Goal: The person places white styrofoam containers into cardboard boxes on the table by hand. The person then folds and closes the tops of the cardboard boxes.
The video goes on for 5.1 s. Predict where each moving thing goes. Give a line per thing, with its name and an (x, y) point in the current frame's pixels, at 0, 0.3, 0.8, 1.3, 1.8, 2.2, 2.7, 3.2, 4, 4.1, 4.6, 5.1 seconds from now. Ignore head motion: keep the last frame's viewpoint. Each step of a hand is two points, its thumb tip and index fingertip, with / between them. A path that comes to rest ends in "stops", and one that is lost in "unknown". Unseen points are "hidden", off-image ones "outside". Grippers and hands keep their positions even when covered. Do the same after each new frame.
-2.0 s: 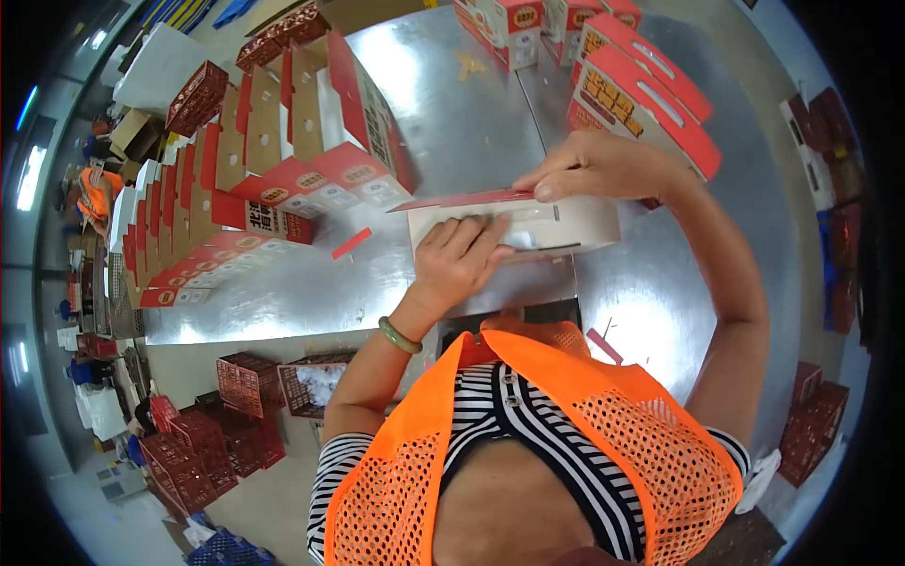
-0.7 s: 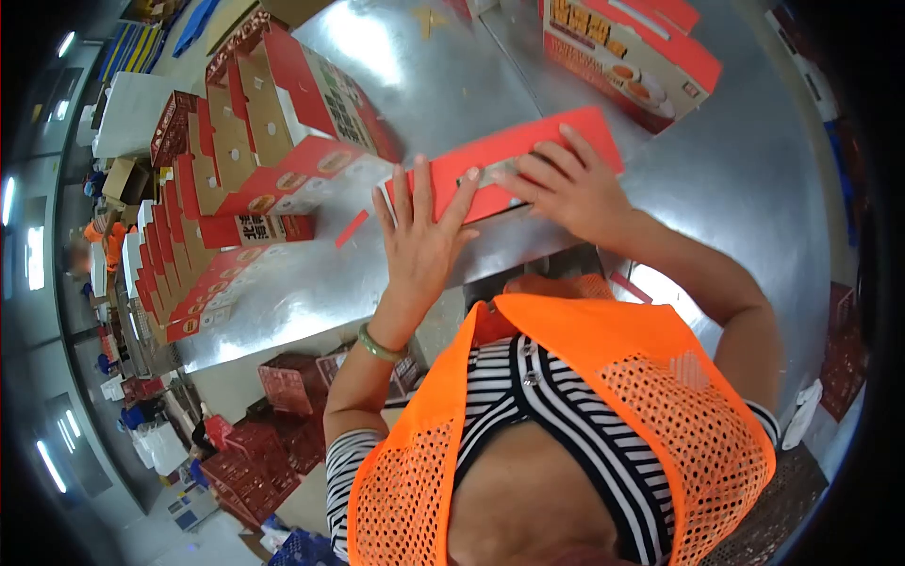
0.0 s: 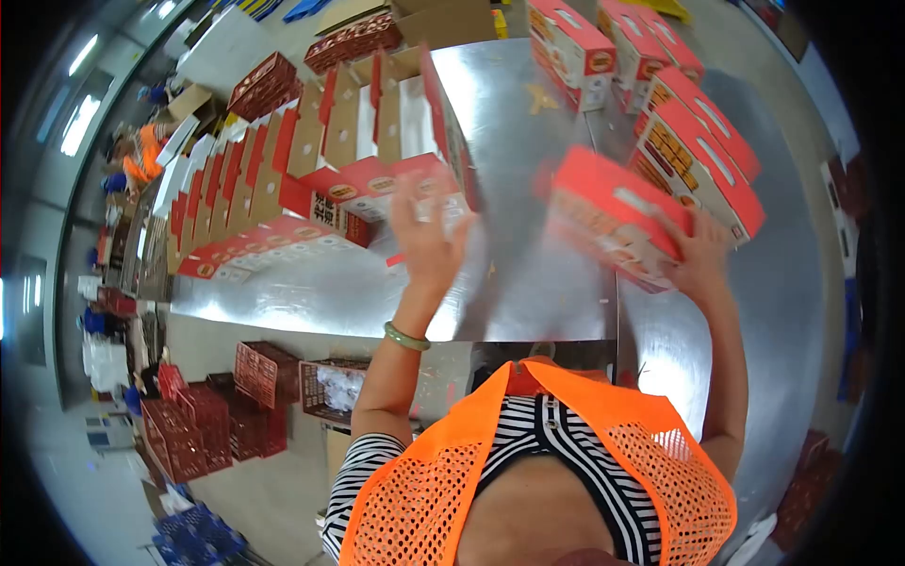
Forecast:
red and white cardboard gift box: (617, 215) (683, 187) (683, 187) (683, 187) (683, 187) (683, 187) (683, 187) (683, 187) (678, 191) (675, 188) (683, 189) (673, 183)
red and white cardboard gift box: (427, 130) (432, 135) (493, 143) (573, 226) (540, 236) (541, 238) (548, 230) (547, 233) (553, 232) (559, 228) (564, 220) (564, 220)
left hand: (467, 219)/(450, 178) (422, 216)/(413, 202) (429, 247)/(422, 230) (491, 149)/(508, 138) (459, 256)/(455, 251) (493, 251)/(485, 243) (530, 265)/(533, 258) (529, 318)/(525, 299) (581, 276)/(583, 241) (624, 267)/(635, 239) (669, 213)/(669, 191) (662, 236)/(664, 218)
right hand: (664, 258)/(656, 214) (548, 208)/(542, 166) (528, 191)/(499, 150) (651, 308)/(651, 294) (609, 275)/(621, 235) (623, 244)/(637, 224) (576, 274)/(574, 269) (584, 318)/(589, 316) (722, 175)/(730, 153) (715, 184)/(721, 153) (695, 187)/(699, 163) (680, 207)/(680, 171)

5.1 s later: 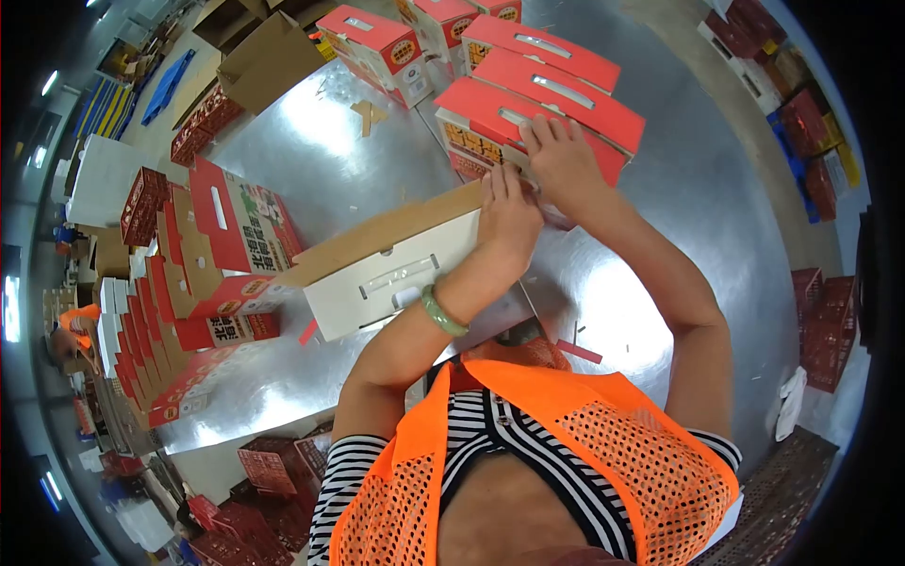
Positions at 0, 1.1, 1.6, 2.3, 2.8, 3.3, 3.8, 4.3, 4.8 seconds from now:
red and white cardboard gift box: (393, 266) (393, 266) (393, 266) (393, 266) (393, 266) (395, 273) (385, 285) (396, 282) (394, 286)
left hand: (528, 206)/(523, 186) (466, 153)/(497, 105) (480, 156)/(496, 97) (480, 165)/(498, 96) (228, 275)/(237, 271) (329, 295)/(295, 279) (409, 323)/(399, 303) (414, 320)/(407, 303) (384, 329)/(364, 306)
right hand: (537, 164)/(520, 128) (521, 172)/(514, 146) (520, 163)/(515, 132) (524, 142)/(536, 116) (535, 179)/(526, 158) (467, 235)/(471, 212) (370, 209)/(369, 193) (416, 312)/(394, 272) (430, 293)/(395, 269)

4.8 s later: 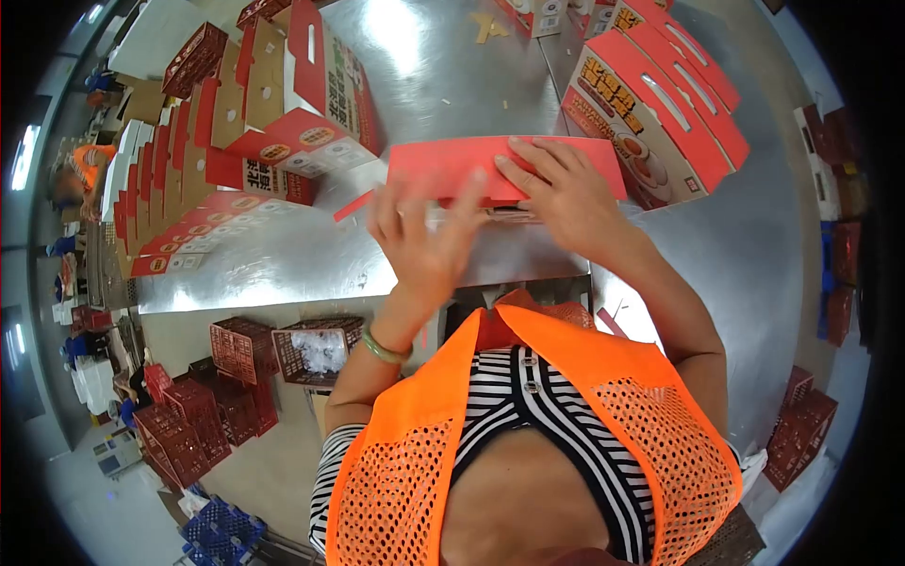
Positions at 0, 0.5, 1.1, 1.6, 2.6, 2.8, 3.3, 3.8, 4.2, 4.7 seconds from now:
red and white cardboard gift box: (503, 175) (502, 176) (503, 174) (501, 177) (496, 176) (499, 176) (504, 174) (504, 174) (506, 172) (581, 155)
left hand: (480, 215)/(474, 180) (462, 210)/(472, 173) (459, 199)/(466, 169) (467, 215)/(472, 183) (415, 121)/(406, 105) (413, 120)/(402, 95) (485, 183)/(484, 153) (506, 241)/(501, 150) (507, 220)/(507, 152) (537, 197)/(533, 133)
right hand: (530, 200)/(507, 160) (535, 206)/(506, 171) (537, 200)/(507, 167) (538, 211)/(504, 179) (526, 215)/(521, 201) (529, 213)/(530, 201) (532, 217)/(517, 188) (530, 229)/(516, 205) (518, 224)/(509, 194) (603, 198)/(606, 142)

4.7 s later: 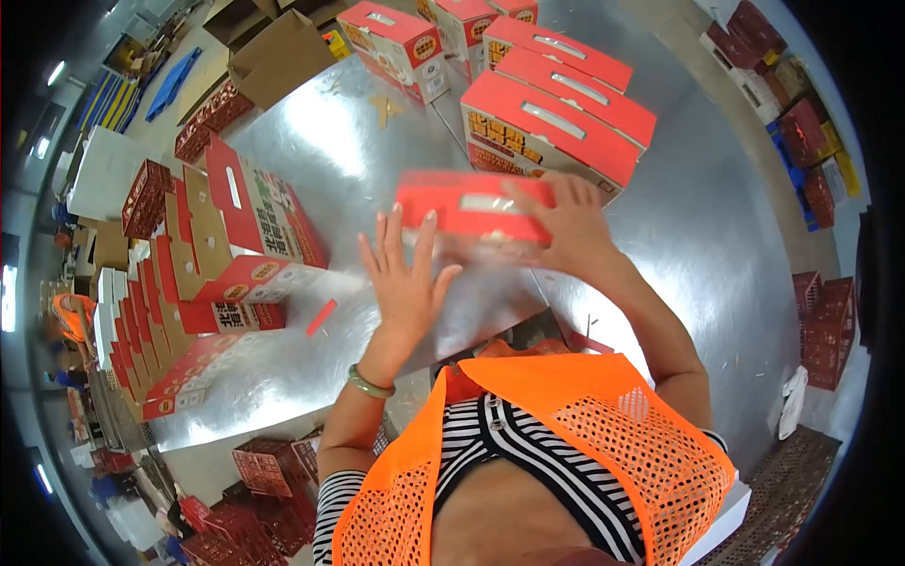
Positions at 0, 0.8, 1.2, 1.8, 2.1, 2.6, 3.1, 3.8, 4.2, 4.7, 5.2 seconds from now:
red and white cardboard gift box: (547, 137) (550, 131) (552, 127) (552, 127) (552, 127) (552, 127) (552, 127) (552, 127) (552, 127) (567, 89) (537, 92)
red and white cardboard gift box: (484, 214) (531, 169) (529, 170) (529, 170) (529, 170) (529, 170) (529, 170) (529, 170) (529, 170) (539, 137) (544, 128)
red and white cardboard gift box: (577, 93) (573, 91) (547, 84) (544, 87) (544, 87) (544, 87) (544, 87) (544, 87) (544, 87) (558, 51) (537, 61)
red and white cardboard gift box: (559, 51) (558, 47) (556, 49) (555, 49) (555, 49) (555, 49) (594, 61) (545, 57) (545, 56) (558, 24) (535, 35)
red and white cardboard gift box: (394, 50) (394, 50) (394, 50) (406, 31) (451, 11) (504, 10) (508, 12) (551, 17) (546, 10) stops
red and white cardboard gift box: (462, 25) (462, 25) (462, 25) (449, 0) outside outside stops
red and white cardboard gift box: (513, 8) (513, 8) (513, 8) outside outside outside stops
left hand: (460, 268)/(431, 215) (451, 163)/(436, 128) (477, 30)/(488, 40) (411, 17)/(417, 38) (471, 3)/(469, 25) (533, 24)/(527, 41) outside (516, 2)/outside (408, 141)/(403, 131) (529, 179)/(487, 154) (291, 311)/(282, 308)
right hand: (519, 243)/(501, 192) (662, 92)/(657, 80) (601, 52)/(615, 41) (476, 39)/(452, 1) (520, 24)/outside (576, 25)/(557, 1) (642, 92)/(643, 78) (607, 66)/(602, 53) (599, 280)/(628, 234) (564, 212)/(573, 203) (380, 250)/(370, 215)

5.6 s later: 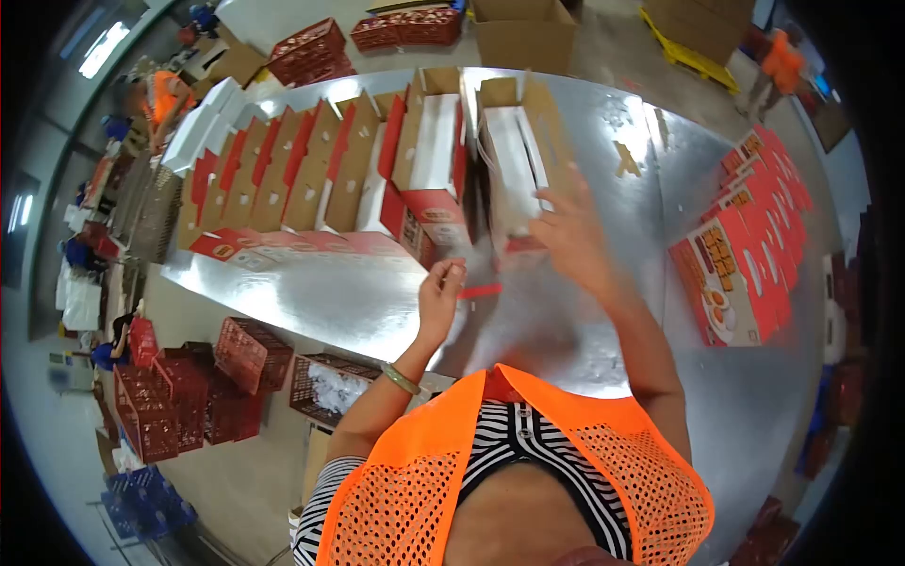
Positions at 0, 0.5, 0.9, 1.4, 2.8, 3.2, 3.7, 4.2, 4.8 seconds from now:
red and white cardboard gift box: (523, 163) (621, 295) (618, 292) (617, 293) (616, 292) (606, 299) (607, 296) stops
left hand: (458, 268)/(460, 260) (563, 289)/(565, 271) (582, 283)/(581, 258) (597, 326)/(600, 318) (622, 304)/(649, 270) (604, 322)/(618, 316) (601, 313)/(622, 279) (587, 313)/(615, 289) (596, 322)/(631, 282)
right hand: (540, 237)/(540, 237) (677, 371)/(685, 354) (683, 330)/(705, 317) (638, 346)/(642, 343) (693, 272)/(684, 279) (637, 347)/(651, 306) (641, 341)/(646, 305) (638, 342)/(640, 309) (617, 346)/(628, 321)

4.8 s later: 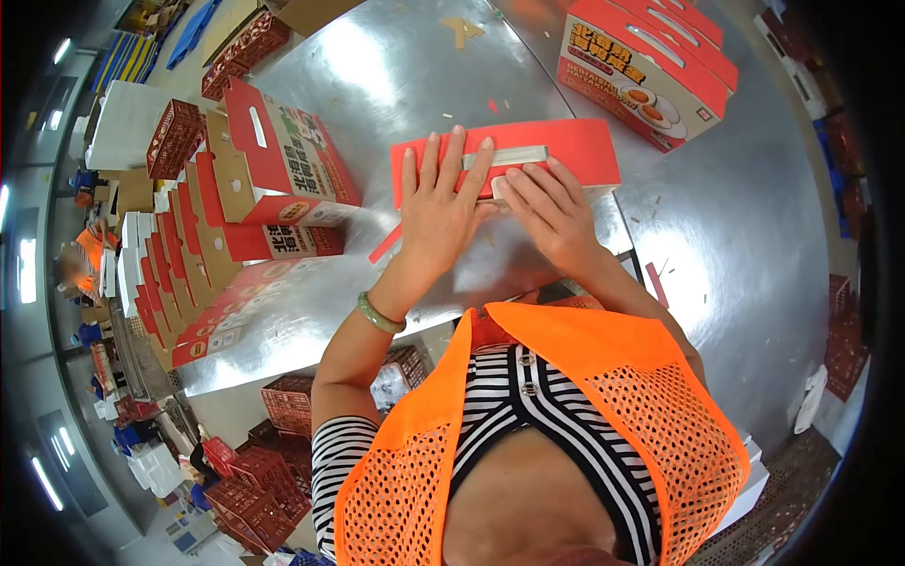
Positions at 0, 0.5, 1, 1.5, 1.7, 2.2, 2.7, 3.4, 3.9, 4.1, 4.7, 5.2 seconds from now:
red and white cardboard gift box: (505, 163) (505, 164) (513, 167) (637, 106) stops
red and white cardboard gift box: (283, 153) (283, 153) (283, 153) (283, 153) (269, 145) (427, 142) (482, 163) (483, 162) (479, 155) (480, 153) (491, 159) (485, 167)
left hand: (490, 206)/(488, 144) (503, 224)/(480, 137) (534, 202)/(504, 122) (387, 207)/(334, 190) (349, 248)/(323, 239) (312, 237)/(288, 218) (404, 211)/(382, 189) (479, 219)/(472, 215) (464, 164)/(441, 117) (462, 156)/(438, 113) (468, 172)/(454, 148) (478, 232)/(466, 206)
right hand: (522, 219)/(505, 189) (517, 221)/(510, 202) (529, 204)/(510, 135) (588, 128)/(587, 84) (291, 217)/(268, 204) (540, 130)/(524, 120) (576, 148)/(578, 95) (528, 195)/(529, 192) (495, 121)/(484, 94) (450, 105)/(435, 83) (481, 104)/(496, 103) (510, 188)/(485, 158)

